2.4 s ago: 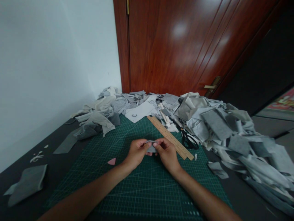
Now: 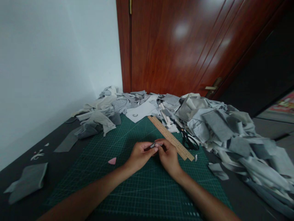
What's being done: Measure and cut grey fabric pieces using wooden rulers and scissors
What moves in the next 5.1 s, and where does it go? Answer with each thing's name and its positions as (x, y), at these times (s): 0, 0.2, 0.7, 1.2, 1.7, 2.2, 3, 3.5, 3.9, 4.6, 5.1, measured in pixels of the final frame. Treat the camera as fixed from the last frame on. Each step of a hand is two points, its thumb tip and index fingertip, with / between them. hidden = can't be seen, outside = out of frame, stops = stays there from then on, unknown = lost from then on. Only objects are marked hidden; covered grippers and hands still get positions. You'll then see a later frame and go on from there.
small grey fabric piece: (153, 145) (153, 145) (153, 145) (154, 144) (155, 142) (156, 142) (159, 147) (157, 146) (155, 140) (155, 144) (156, 144)
left hand: (160, 148)/(159, 150) (159, 147)/(159, 150) (158, 147)/(159, 147) (158, 146)/(159, 148) (157, 144)/(157, 147) (156, 144)/(156, 147) (149, 149)/(156, 147) (151, 145)/(158, 146) (152, 142)/(154, 145) (157, 144)/(157, 147) (157, 144)/(156, 145)
right hand: (157, 144)/(154, 145) (157, 145)/(154, 146) (157, 145)/(154, 146) (157, 144)/(154, 146) (157, 143)/(157, 145) (157, 143)/(160, 140) (158, 151)/(156, 142) (158, 146)/(156, 143) (158, 145)/(160, 136) (157, 142)/(158, 142) (156, 142)/(157, 141)

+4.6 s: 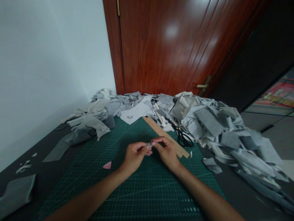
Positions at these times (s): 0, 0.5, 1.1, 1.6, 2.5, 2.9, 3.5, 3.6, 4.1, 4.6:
small grey fabric piece: (150, 145) (151, 145) (152, 145) (150, 143) (149, 148) (149, 148) (149, 150) stops
left hand: (152, 145)/(152, 148) (152, 145)/(152, 146) (148, 144)/(149, 146) (149, 142)/(148, 142) (149, 146)/(150, 151) (150, 147)/(151, 150) stops
right hand: (152, 142)/(153, 143) (151, 143)/(152, 142) (148, 147)/(150, 145) (156, 148)/(149, 148) (151, 145)/(150, 147) (151, 145)/(151, 146) (150, 146)/(151, 147) (150, 145)/(151, 147) (149, 146)/(151, 148) (150, 145)/(151, 150)

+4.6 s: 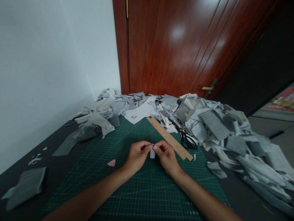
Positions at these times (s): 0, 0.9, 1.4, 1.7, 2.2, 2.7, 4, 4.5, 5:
left hand: (153, 144)/(153, 148) (158, 148)/(155, 158) (154, 154)/(158, 157) (155, 151)/(157, 158) (153, 146)/(153, 149) (154, 146)/(155, 149) (153, 150)/(158, 154) (153, 147)/(156, 149) (153, 147)/(157, 148)

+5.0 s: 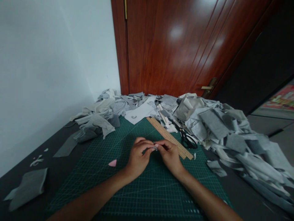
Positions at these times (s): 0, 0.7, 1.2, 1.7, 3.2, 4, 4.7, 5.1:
small grey fabric piece: (155, 147) (154, 146) (153, 145) (152, 144) (153, 144) (153, 146) (153, 146) (154, 153)
left hand: (154, 146)/(157, 147) (150, 145)/(153, 146) (149, 144)/(153, 145) (151, 144)/(154, 145) (154, 144)/(152, 145) (154, 145)/(154, 147) (154, 147)/(151, 155) (155, 149)/(153, 157)
right hand: (155, 144)/(154, 145) (154, 145)/(153, 146) (152, 149)/(151, 147) (153, 147)/(151, 146) (153, 146)/(155, 147) (154, 145)/(155, 147) (154, 146)/(155, 150) (155, 151)/(153, 154)

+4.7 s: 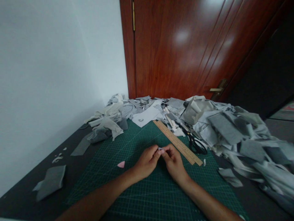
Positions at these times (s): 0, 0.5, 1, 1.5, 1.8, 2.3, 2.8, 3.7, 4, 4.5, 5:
small grey fabric piece: (160, 149) (161, 156) hidden hidden hidden hidden hidden hidden hidden hidden hidden
long dark grey fabric strip: (123, 124) (123, 124) (123, 124) (123, 126) (127, 124) (156, 137) (156, 147) (156, 149) (161, 155) (162, 137) hidden
off-white fabric scrap: (112, 126) (112, 126) (108, 123) (108, 126) (111, 126) (141, 133) (144, 139) (129, 129) (144, 141) (127, 129) (105, 138)
grey fabric scrap: (99, 135) (99, 135) (99, 135) (99, 135) (102, 137) (128, 141) (125, 145) (137, 147) (137, 144) (128, 134) (117, 133)
left hand: (161, 150)/(158, 158) (162, 152)/(160, 160) (119, 126)/(117, 129) (129, 136)/(128, 130) (130, 134)/(132, 131) (149, 154)/(154, 145) (147, 153)/(151, 155) (129, 130)/(131, 121) (151, 159)/(155, 153) (125, 131)/(129, 129) (133, 132)/(137, 124)

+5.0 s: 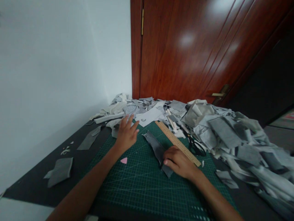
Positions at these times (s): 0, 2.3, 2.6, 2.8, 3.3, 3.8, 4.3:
wooden ruler: (179, 144) (179, 144) (174, 138) (171, 136) (154, 150) (155, 168) (162, 169)

